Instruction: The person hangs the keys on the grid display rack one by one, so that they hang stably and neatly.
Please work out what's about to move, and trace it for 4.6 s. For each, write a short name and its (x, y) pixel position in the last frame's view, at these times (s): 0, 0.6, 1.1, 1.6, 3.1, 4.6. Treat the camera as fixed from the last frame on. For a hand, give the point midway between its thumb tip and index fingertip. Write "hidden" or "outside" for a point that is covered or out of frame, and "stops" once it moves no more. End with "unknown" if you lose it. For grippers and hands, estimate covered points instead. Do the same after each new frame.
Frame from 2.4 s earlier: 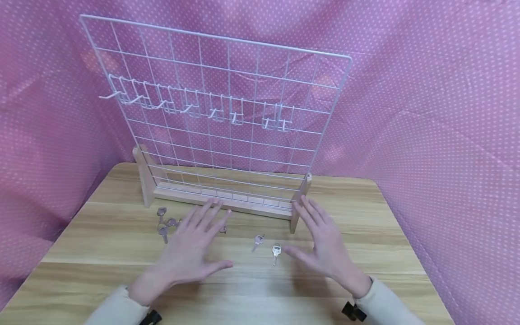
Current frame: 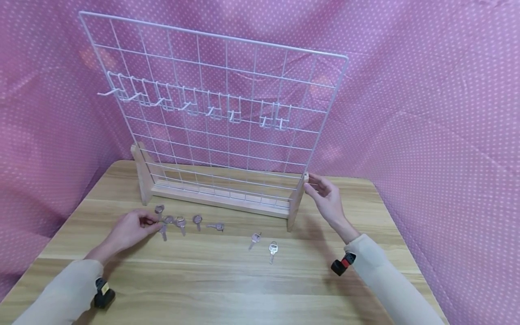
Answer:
silver key: (163, 231) (161, 232) (154, 209) (135, 172) (103, 105) (115, 109)
left hand: (158, 224) (155, 222) (147, 202) (127, 168) (97, 95) (149, 200)

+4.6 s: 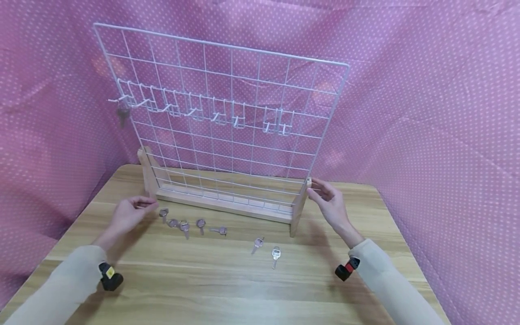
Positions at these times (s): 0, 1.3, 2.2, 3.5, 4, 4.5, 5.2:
silver key: (164, 214) (166, 214) (167, 213) (140, 149) (131, 122) (134, 117) (138, 113)
left hand: (154, 203) (164, 212) (157, 205) (132, 138) (124, 114) (126, 108) (131, 110)

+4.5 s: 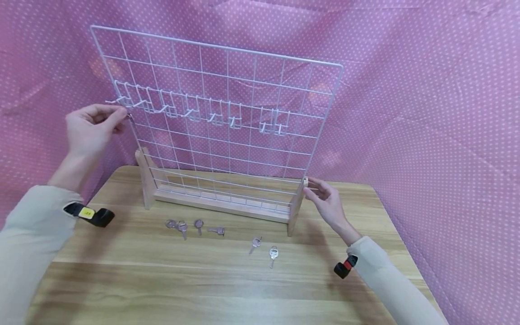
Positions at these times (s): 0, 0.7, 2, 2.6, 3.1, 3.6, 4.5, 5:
silver key: (172, 225) (172, 225) (172, 225) (172, 225) (173, 225) (173, 225) (163, 209) (158, 189)
left hand: (123, 110) (128, 111) (157, 207) (163, 219) (166, 223) (166, 224) (158, 203) (152, 181)

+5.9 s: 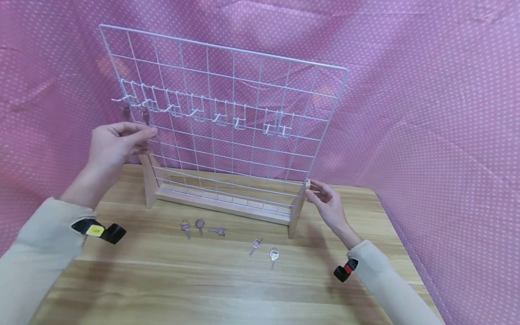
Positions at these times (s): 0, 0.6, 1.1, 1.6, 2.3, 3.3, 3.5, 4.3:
silver key: (157, 138) (158, 119) (160, 120) (166, 124) stops
left hand: (151, 130) (152, 110) (155, 111) (158, 112) (163, 162) (177, 217) (179, 218) (182, 223)

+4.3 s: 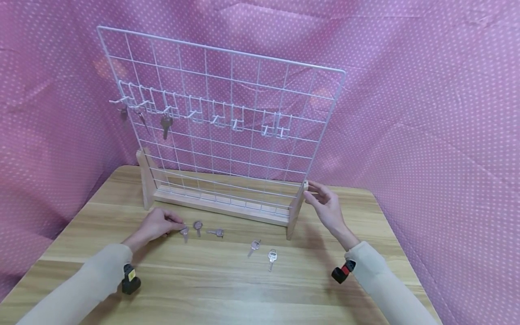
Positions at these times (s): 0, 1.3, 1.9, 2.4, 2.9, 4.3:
silver key: (184, 233) (175, 193) (180, 171) (181, 139) (185, 127) (191, 130)
left hand: (180, 225) (168, 184) (173, 159) (174, 130) (180, 120) (184, 180)

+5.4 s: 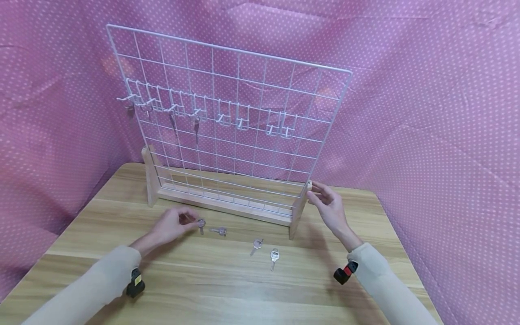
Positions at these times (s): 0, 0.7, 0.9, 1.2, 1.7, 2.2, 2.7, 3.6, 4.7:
round-headed silver key: (202, 225) (202, 226) (203, 226) (204, 226) (201, 226) (198, 212) (204, 193) (213, 136) (220, 130)
left hand: (196, 222) (200, 224) (200, 224) (199, 223) (195, 219) (192, 206) (198, 186) (207, 127) (208, 138)

